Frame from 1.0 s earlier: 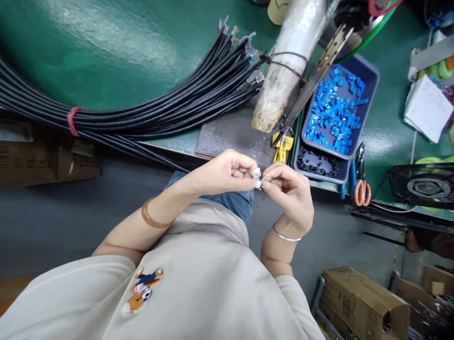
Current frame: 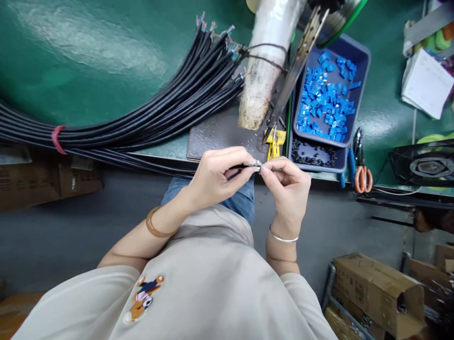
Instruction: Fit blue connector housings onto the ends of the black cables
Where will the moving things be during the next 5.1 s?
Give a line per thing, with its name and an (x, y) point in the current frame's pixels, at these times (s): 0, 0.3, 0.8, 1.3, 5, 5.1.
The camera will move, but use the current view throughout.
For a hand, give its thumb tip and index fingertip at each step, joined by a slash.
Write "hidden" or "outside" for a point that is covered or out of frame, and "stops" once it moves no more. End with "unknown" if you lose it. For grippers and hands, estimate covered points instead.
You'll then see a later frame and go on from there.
black cable with metal plug end: (240, 167) (245, 168) (247, 172) (239, 168) (256, 219) (242, 195)
left hand: (254, 171)/(255, 173) (253, 172)/(254, 178) (254, 177)/(258, 179) (256, 174)/(250, 174) (247, 228)/(252, 244) (256, 200)/(253, 207)
right hand: (262, 168)/(262, 173) (262, 169)/(262, 173) (262, 173)/(264, 176) (256, 178)/(253, 178) (290, 188)/(286, 184) (309, 196)/(302, 194)

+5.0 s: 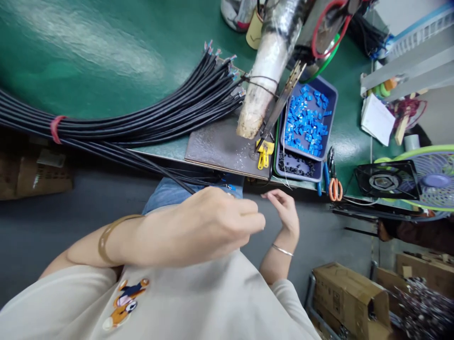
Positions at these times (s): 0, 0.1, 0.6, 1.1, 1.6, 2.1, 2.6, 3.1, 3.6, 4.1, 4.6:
black cable with metal plug end: (248, 215) (237, 194) (214, 150) (234, 164) (233, 157) (240, 161) (240, 156) stops
blue connector housing: hidden hidden hidden hidden (300, 137) (257, 163) (258, 156) (259, 154) (259, 153) (259, 153) (256, 159)
thin metal pick: hidden (284, 204) (276, 193) (269, 186) (262, 178) (255, 171) (259, 162) (259, 159) (258, 159) (258, 159) (262, 163)
left hand: (240, 223)/(244, 237) (248, 198)/(246, 204) (226, 156)/(218, 158) (249, 171)/(242, 175) (249, 162)/(242, 164) (253, 167)/(248, 167) (252, 160)/(247, 164) (251, 157)/(251, 160) (251, 158)/(250, 160) (251, 157)/(251, 159) (251, 161)/(247, 161)
right hand: (276, 193)/(273, 189) (292, 200)/(286, 198) (282, 195)/(279, 194) (303, 129)/(303, 133) (299, 138)/(305, 140) (256, 175)/(258, 173) (260, 166)/(261, 170) (260, 164)/(260, 167) (259, 164)/(260, 168) (258, 164)/(258, 167) (261, 167)/(262, 167)

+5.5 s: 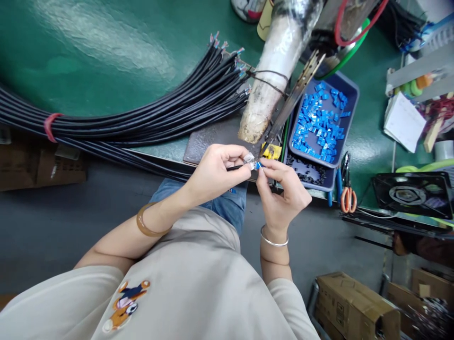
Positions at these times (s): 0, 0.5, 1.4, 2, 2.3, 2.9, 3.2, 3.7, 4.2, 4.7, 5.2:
black cable with metal plug end: (238, 166) (238, 162) (236, 174) (235, 173) (236, 175) (238, 163) (238, 163) (237, 162) (238, 163) (237, 166) (241, 204)
blue connector housing: (258, 165) (262, 160) (258, 177) (256, 175) (257, 177) (261, 165) (261, 162) (260, 162) (260, 162) (260, 165) (258, 213)
thin metal pick: hidden hidden (267, 173) hidden hidden hidden (261, 167) (261, 167) (261, 167) (290, 178) (330, 193)
left hand: (251, 170)/(248, 174) (252, 164)/(253, 166) (250, 180)/(246, 183) (252, 179)/(247, 181) (251, 180)/(249, 184) (251, 167)/(250, 171) (252, 165)/(252, 169) (249, 165)/(252, 169) (250, 166)/(251, 168) (251, 167)/(248, 172) (243, 207)/(234, 214)
right hand: (261, 173)/(259, 175) (261, 169)/(260, 173) (268, 175)/(267, 175) (261, 173)/(264, 175) (260, 176)/(261, 179) (264, 177)/(266, 176) (262, 172)/(262, 173) (262, 172)/(262, 176) (260, 173)/(261, 176) (260, 174)/(261, 177) (340, 197)/(324, 192)

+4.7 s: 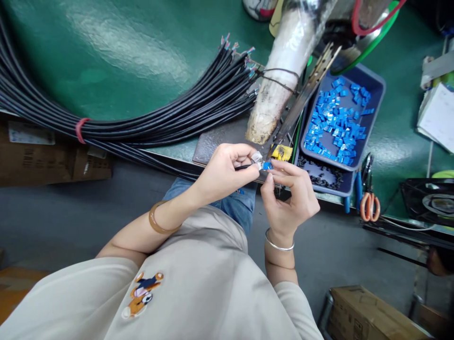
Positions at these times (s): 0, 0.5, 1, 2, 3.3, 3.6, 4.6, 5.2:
black cable with metal plug end: (244, 167) (248, 206) (238, 182) (242, 178) (245, 180) (250, 178) (242, 169) (243, 162)
blue connector housing: (267, 166) (265, 216) (267, 183) hidden (273, 173) (270, 174) (266, 166) (271, 159)
thin metal pick: (299, 181) (345, 198) (266, 186) (262, 178) hidden hidden (265, 171) (268, 169)
left hand: (258, 168)/(256, 173) (249, 209)/(240, 215) (255, 190)/(254, 187) (254, 182)/(254, 187) (256, 182)/(260, 180) (255, 180)/(254, 185) (256, 171)/(256, 179) (260, 163)/(259, 172)
right hand: (268, 176)/(269, 179) (356, 204)/(338, 197) (271, 176)/(269, 187) (264, 179)/(261, 176) (262, 181)/(266, 185) (263, 183)/(261, 186) (265, 181)/(267, 183) (268, 176)/(270, 179)

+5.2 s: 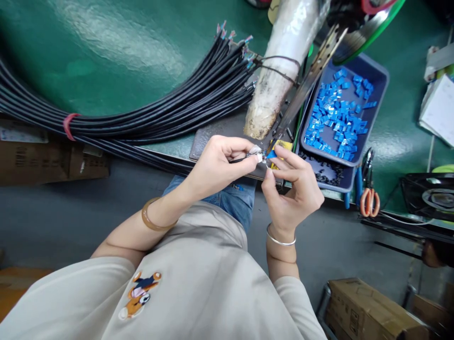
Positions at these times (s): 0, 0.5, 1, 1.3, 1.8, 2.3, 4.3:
black cable with metal plug end: (241, 159) (242, 161) (243, 159) (241, 160) (241, 162) (246, 164) (230, 197)
blue connector housing: (271, 155) (269, 159) (271, 157) (268, 159) (267, 161) (268, 165) (246, 204)
left hand: (259, 160)/(259, 168) (259, 166)/(256, 174) (259, 163)/(260, 168) (258, 163)/(256, 171) (258, 165)/(256, 172) (263, 168)/(256, 178) (217, 139)/(217, 143)

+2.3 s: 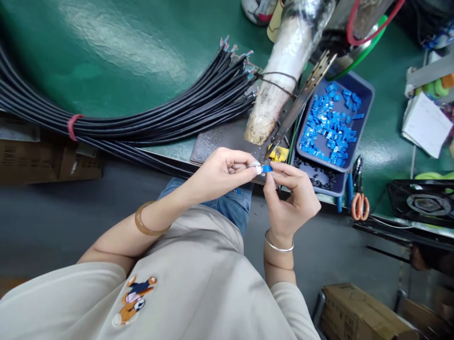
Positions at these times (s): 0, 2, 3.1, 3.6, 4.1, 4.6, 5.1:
black cable with metal plug end: (245, 168) (230, 199) stops
blue connector housing: (267, 169) (245, 205) stops
black cable with metal plug end: hidden (213, 144) (249, 180) (230, 191) (236, 171) (237, 171) (238, 175)
thin metal pick: hidden hidden (327, 172) (326, 170) (327, 174) (271, 176) hidden
left hand: (262, 171)/(255, 181) (217, 144)/(218, 147) (260, 185)/(260, 185) (246, 202)/(237, 206) (253, 174)/(246, 179) (258, 180)/(247, 181) (259, 186)/(249, 184)

